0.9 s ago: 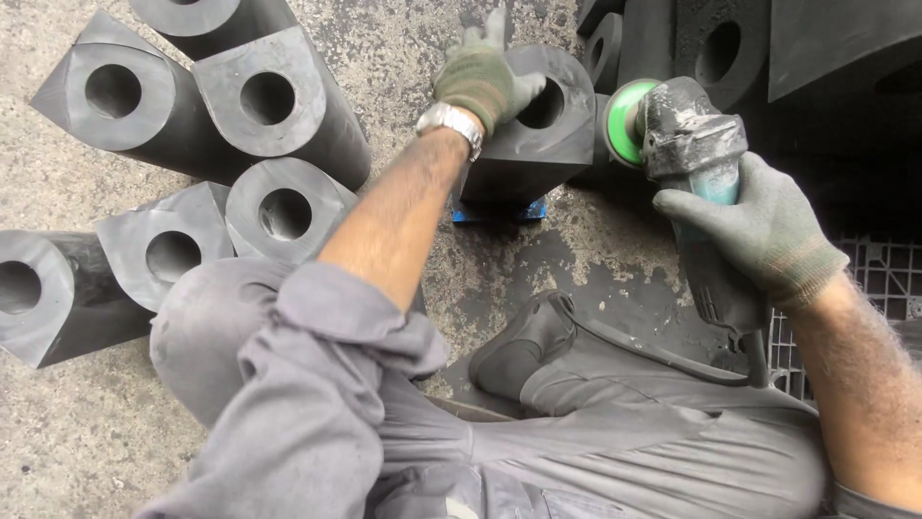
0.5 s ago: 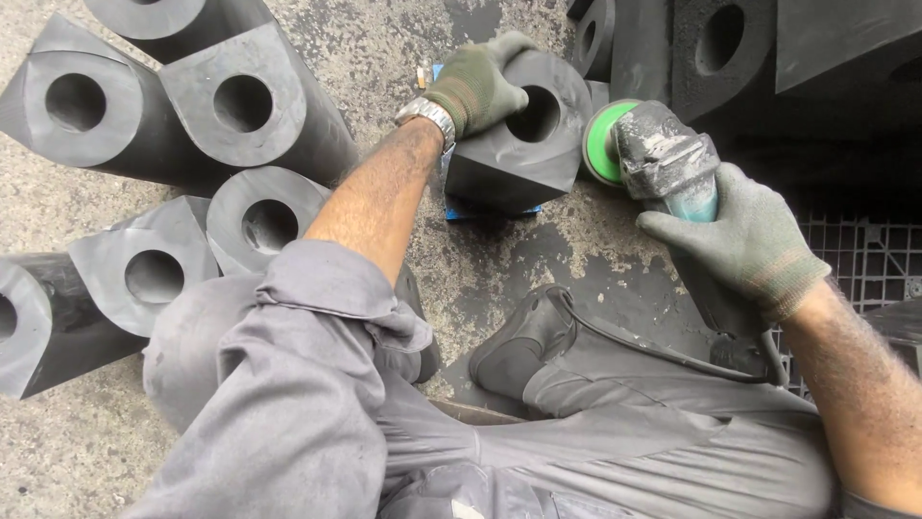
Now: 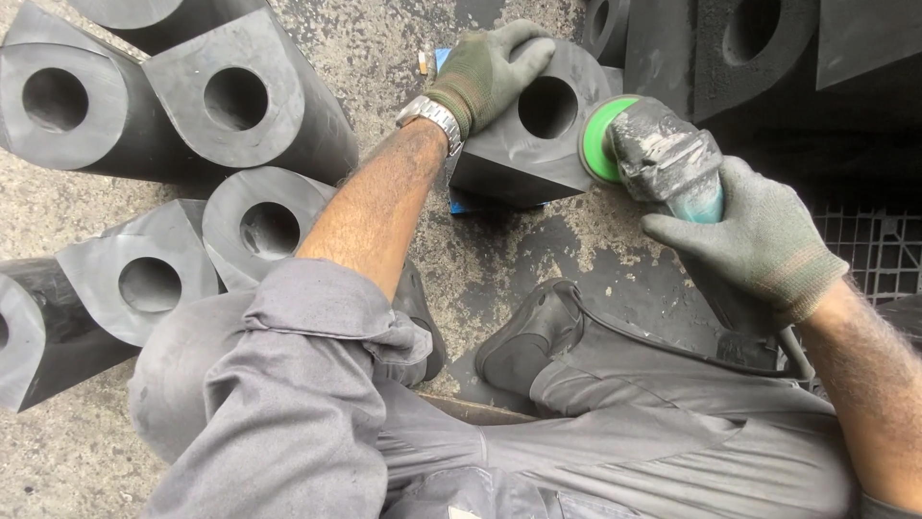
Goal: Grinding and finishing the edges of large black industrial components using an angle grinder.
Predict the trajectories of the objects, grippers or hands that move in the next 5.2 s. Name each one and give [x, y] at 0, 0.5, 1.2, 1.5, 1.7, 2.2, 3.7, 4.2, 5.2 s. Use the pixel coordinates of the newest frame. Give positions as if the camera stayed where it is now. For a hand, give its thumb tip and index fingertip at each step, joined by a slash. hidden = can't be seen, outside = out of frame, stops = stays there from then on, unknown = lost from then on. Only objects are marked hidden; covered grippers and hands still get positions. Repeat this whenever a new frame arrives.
angle grinder with green disc: [687, 195] [693, 195] [703, 211] [701, 214] [676, 224] [682, 212] [662, 206] [678, 205] [680, 190]
left hand: [550, 51]/[539, 43] [548, 47]/[544, 41] [546, 46]/[543, 41] [542, 48]/[541, 42] [544, 49]/[541, 43] [538, 46]/[537, 43] [535, 43]/[536, 37] [539, 46]/[544, 38] [525, 39]/[551, 37]
right hand: [653, 225]/[705, 182] [656, 228]/[710, 184] [657, 245]/[697, 201] [658, 252]/[687, 210] [645, 257]/[673, 211] [648, 254]/[670, 210] [638, 254]/[661, 202] [641, 248]/[669, 198] [636, 229]/[665, 177]

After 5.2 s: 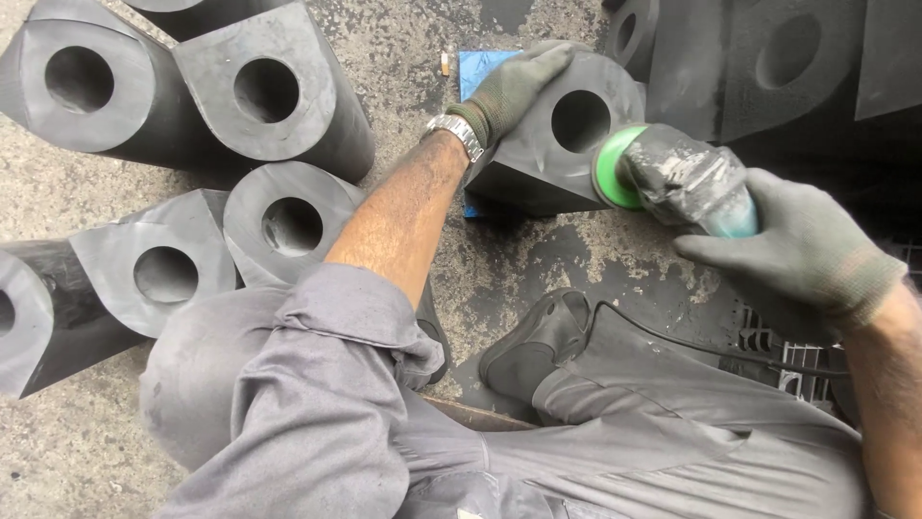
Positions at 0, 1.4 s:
angle grinder with green disc: [716, 206] [720, 228]
left hand: [562, 50]/[587, 49] [557, 50]/[568, 45]
right hand: [671, 244]/[700, 192] [686, 263]/[715, 209]

